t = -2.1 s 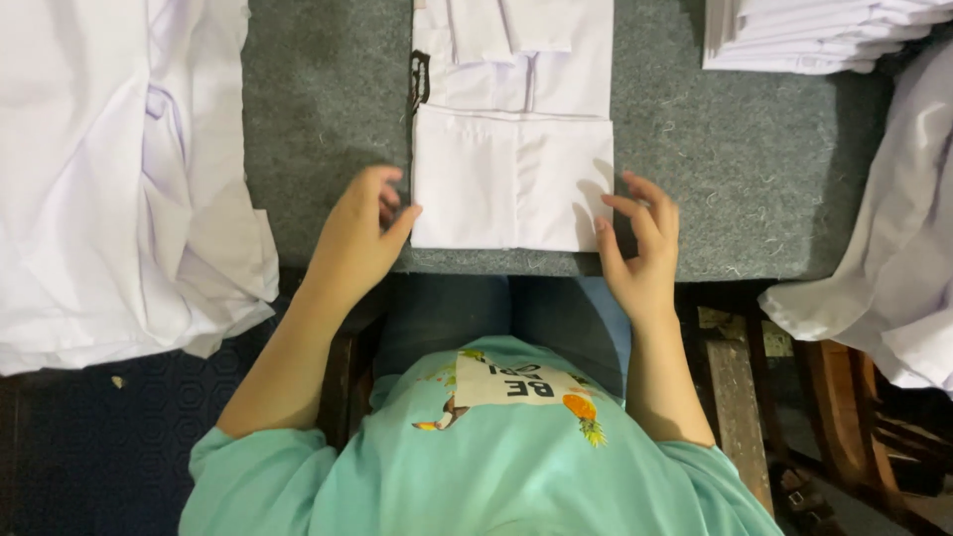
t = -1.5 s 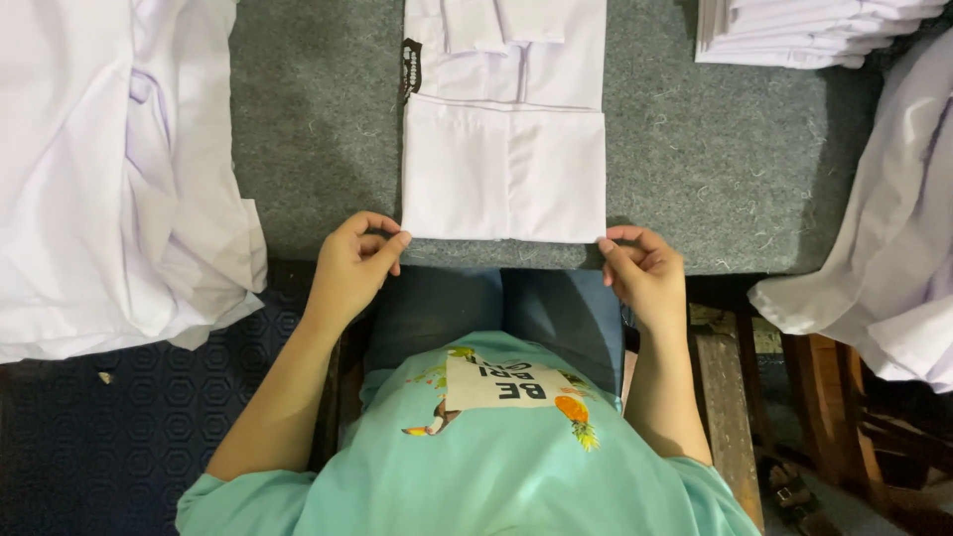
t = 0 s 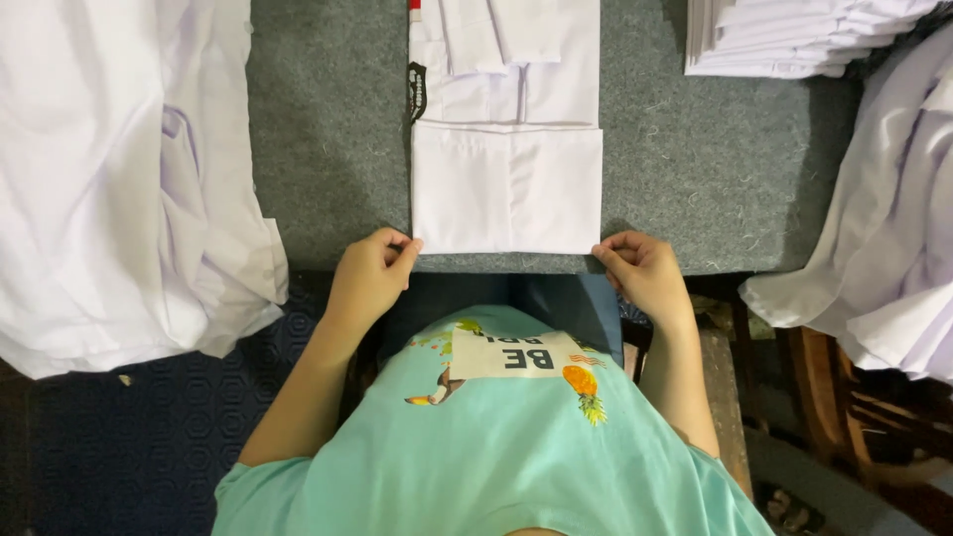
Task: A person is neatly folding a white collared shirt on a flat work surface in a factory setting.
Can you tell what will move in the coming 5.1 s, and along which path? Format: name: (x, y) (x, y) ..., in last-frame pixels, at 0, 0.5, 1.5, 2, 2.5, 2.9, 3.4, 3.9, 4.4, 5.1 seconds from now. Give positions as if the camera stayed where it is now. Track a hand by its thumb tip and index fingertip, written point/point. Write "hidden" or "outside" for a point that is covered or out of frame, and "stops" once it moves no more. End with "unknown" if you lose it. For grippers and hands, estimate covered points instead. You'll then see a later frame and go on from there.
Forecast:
white collared shirt: (506, 127) (507, 113) (502, 116) (502, 120) (504, 124) (506, 123) (507, 119) (512, 138) (513, 142) (517, 79)
left hand: (420, 247)/(413, 251) (480, 220)/(481, 189) (519, 225)/(512, 163) (462, 189)/(463, 146) (459, 172)/(450, 121) (498, 259)/(490, 182) (424, 264)/(427, 251) (435, 296)/(440, 257) (427, 278)/(451, 244) (418, 144)/(433, 155)
right hand: (602, 253)/(600, 252) (577, 213)/(581, 188) (542, 192)/(569, 144) (464, 248)/(461, 186) (491, 225)/(492, 170) (553, 208)/(566, 157) (592, 260)/(587, 250) (583, 291)/(585, 271) (582, 284)/(574, 239) (633, 159)/(617, 153)

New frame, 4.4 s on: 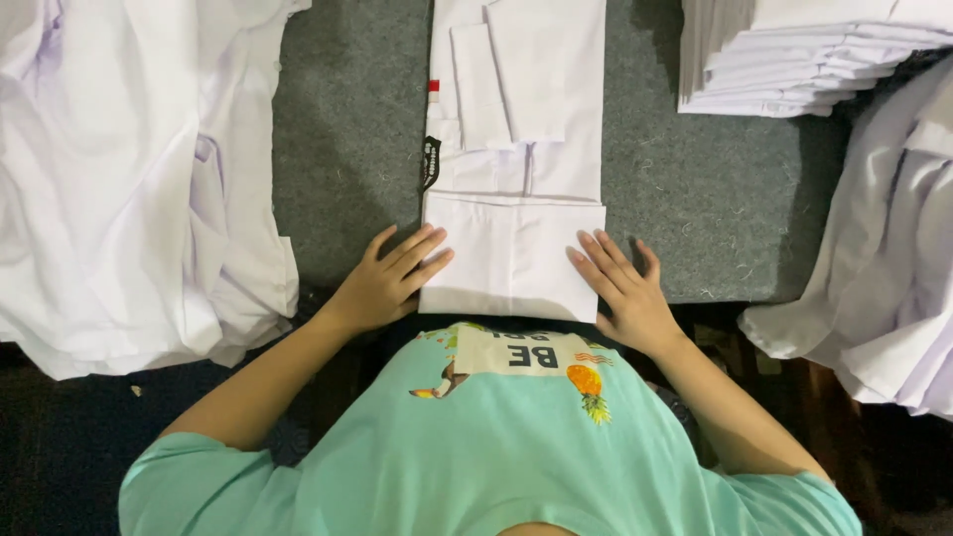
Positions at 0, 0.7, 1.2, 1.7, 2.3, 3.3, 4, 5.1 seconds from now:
white collared shirt: (515, 164) (520, 107) (523, 46) (520, 52) (516, 44) stops
left hand: (430, 291)/(454, 258) (425, 163)/(439, 174) outside/(441, 20) outside outside outside (549, 51)/(543, 19) (442, 87)/(434, 91)
right hand: (579, 300)/(571, 255) (630, 183)/(615, 176) (602, 11)/(606, 37) (596, 6)/(600, 34) outside/(600, 30) (601, 99)/(614, 120) (613, 83)/(620, 65) (480, 71)/(503, 14)

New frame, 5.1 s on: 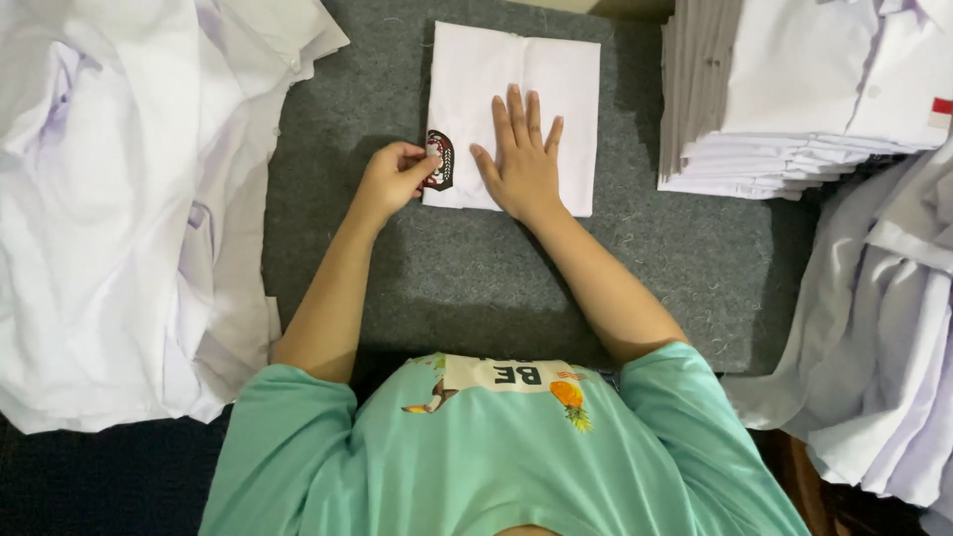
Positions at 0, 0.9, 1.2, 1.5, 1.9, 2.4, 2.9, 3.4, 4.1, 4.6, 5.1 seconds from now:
left hand: (437, 157)/(430, 158) (446, 96)/(440, 103) (439, 51)/(432, 75) (393, 27)/(408, 29) (441, 37)/outside (529, 93)/(512, 48) (475, 61)/(454, 34) (518, 93)/(512, 55) (536, 104)/(514, 54) (527, 151)/(532, 131) (509, 209)/(518, 193)
right hand: (473, 146)/(497, 96) (474, 151)/(498, 100) (473, 152)/(497, 100) (474, 153)/(497, 100) (475, 152)/(497, 100) (546, 88)/(549, 65) (568, 66)/(588, 45) (530, 87)/(528, 59) (525, 136)/(547, 95) (574, 181)/(571, 173) (523, 213)/(527, 204)

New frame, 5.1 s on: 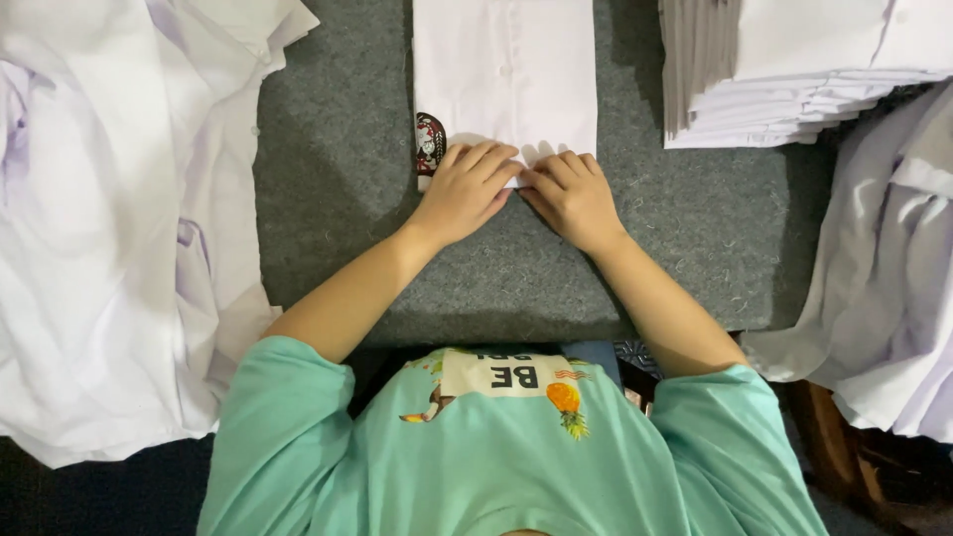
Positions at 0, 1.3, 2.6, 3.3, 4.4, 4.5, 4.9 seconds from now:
white collared shirt: (506, 92) (504, 95) (368, 122) (454, 140) (479, 188) stops
left hand: (508, 187)/(517, 169) (527, 205)/(527, 138) (445, 53)/(445, 59) (374, 180)/(355, 178) (404, 174)/(391, 174) (396, 173)/(387, 174) (385, 142)/(374, 121)
right hand: (523, 190)/(528, 180) (545, 164)/(562, 120) (579, 157)/(575, 134) (538, 183)/(541, 176) (558, 142)/(563, 145) (560, 139)/(565, 142) (556, 119)/(551, 126)

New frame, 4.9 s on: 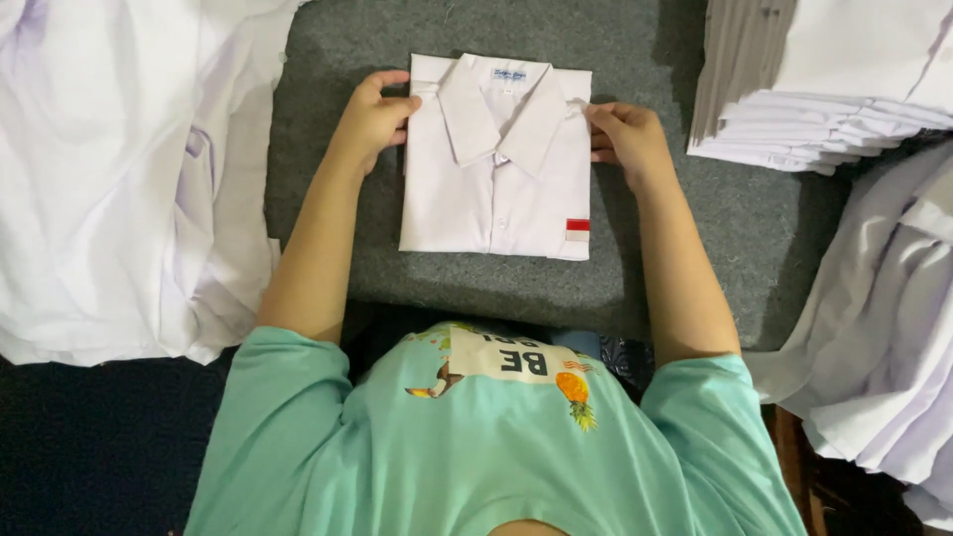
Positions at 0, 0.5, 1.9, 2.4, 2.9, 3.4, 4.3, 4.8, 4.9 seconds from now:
left hand: (416, 99)/(408, 78) (417, 93)/(415, 78) (419, 147)/(406, 124) (407, 238)/(393, 198) (407, 252)/(392, 213) (421, 93)/(410, 74) (424, 81)/(408, 68) (485, 103)/(463, 54) (476, 93)/(464, 53)
right hand: (589, 109)/(582, 116) (587, 112)/(583, 105) (587, 147)/(598, 140) (587, 251)/(603, 216) (579, 259)/(597, 227) (606, 124)/(597, 113) (595, 112)/(589, 120) (581, 115)/(580, 108) (578, 114)/(577, 107)

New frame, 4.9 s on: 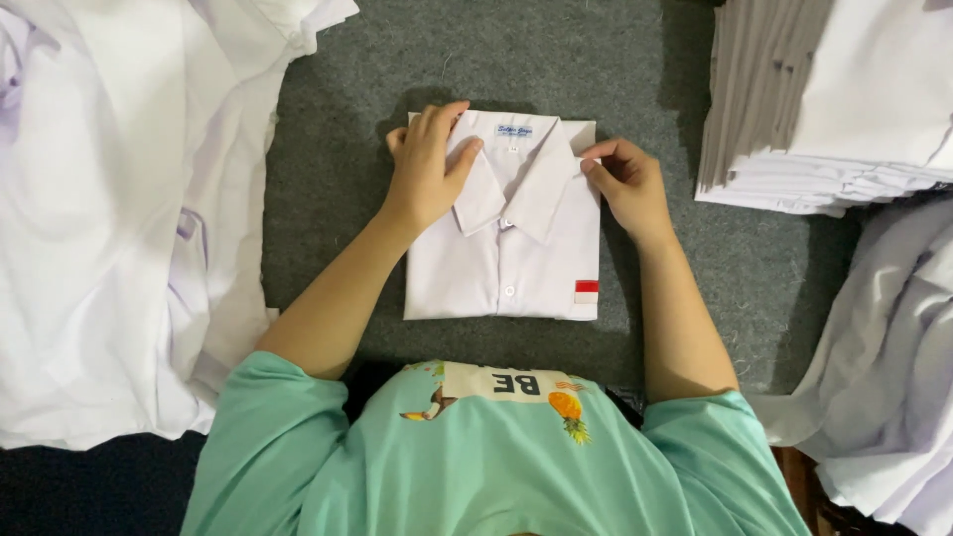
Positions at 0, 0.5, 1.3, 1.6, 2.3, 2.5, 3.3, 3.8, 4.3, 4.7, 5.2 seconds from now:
left hand: (478, 145)/(464, 107) (469, 143)/(472, 112) (466, 137)/(474, 115) (466, 138)/(464, 120) (419, 158)/(411, 146) (420, 173)/(406, 153) (414, 231)/(405, 231) (412, 235)/(409, 233) (411, 232)/(406, 229) (416, 210)/(423, 214) (412, 215)/(415, 215)
right hand: (583, 163)/(583, 155) (592, 152)/(607, 142) (581, 150)/(583, 135) (588, 153)/(582, 139) (596, 165)/(593, 157) (596, 168)/(594, 157) (592, 217)/(596, 221) (591, 234)/(591, 238) (590, 231)/(597, 238) (604, 197)/(598, 216) (591, 218)/(590, 222)

